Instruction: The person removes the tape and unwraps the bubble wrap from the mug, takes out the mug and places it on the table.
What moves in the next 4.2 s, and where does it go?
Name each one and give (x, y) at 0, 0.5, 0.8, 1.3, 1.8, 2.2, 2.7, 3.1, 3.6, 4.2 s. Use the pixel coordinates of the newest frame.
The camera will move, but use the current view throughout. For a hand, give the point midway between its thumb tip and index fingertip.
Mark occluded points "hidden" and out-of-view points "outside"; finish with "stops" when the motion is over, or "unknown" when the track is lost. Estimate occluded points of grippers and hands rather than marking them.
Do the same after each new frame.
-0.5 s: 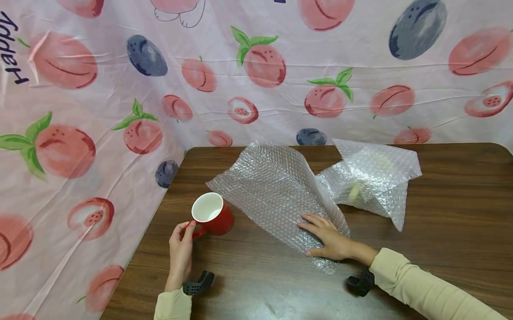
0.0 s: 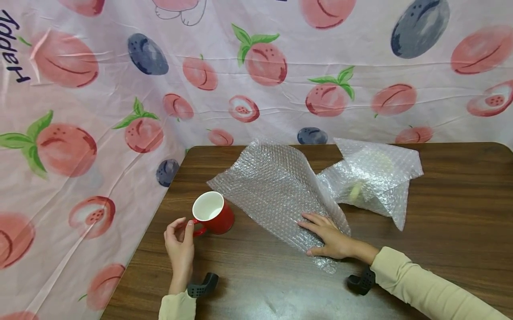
left hand: (181, 219) (252, 220) (280, 229) (281, 230) (281, 229) (283, 221) (298, 176) (316, 148) (327, 143) unknown
right hand: (293, 236) (293, 236) (294, 236) (297, 231) (317, 230) (336, 228) (370, 218) (409, 196) (398, 183) unknown

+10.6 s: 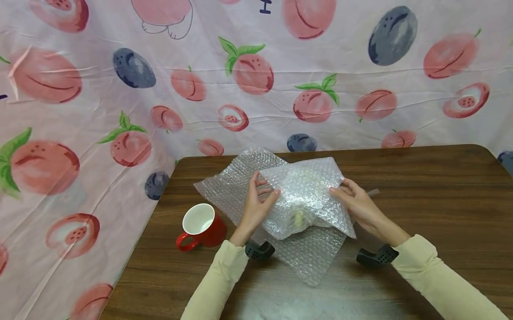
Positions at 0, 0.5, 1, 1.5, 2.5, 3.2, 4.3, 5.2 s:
left hand: (260, 180) (275, 186) (280, 193) (281, 194) (290, 208) (288, 205) (285, 206) (285, 214)
right hand: (325, 183) (332, 166) (300, 187) (298, 193) stops

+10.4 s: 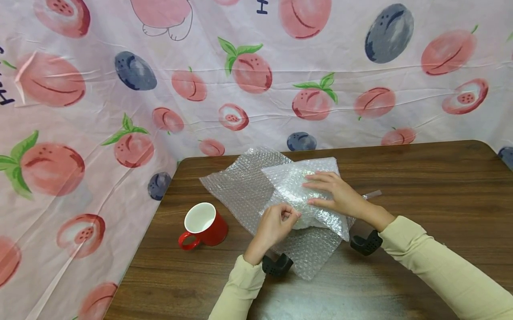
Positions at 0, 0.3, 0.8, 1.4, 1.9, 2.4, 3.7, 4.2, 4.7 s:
left hand: (289, 216) (289, 216) (288, 215) (288, 215) (288, 214) (287, 215) (276, 204) (279, 201) (283, 202)

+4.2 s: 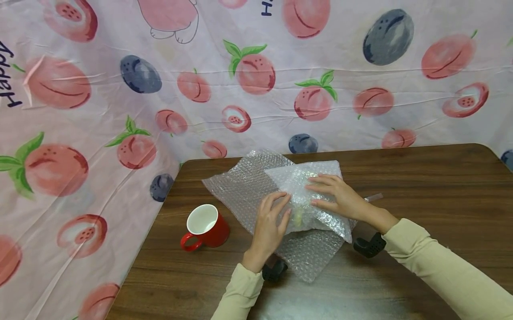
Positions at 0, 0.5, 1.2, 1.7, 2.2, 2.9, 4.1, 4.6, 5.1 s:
left hand: (282, 202) (285, 203) (286, 204) (287, 204) (288, 206) (292, 203) (293, 198) stops
right hand: (301, 195) (301, 195) (303, 199) (305, 192) (309, 188) (311, 181) (310, 177) (311, 171) (308, 157)

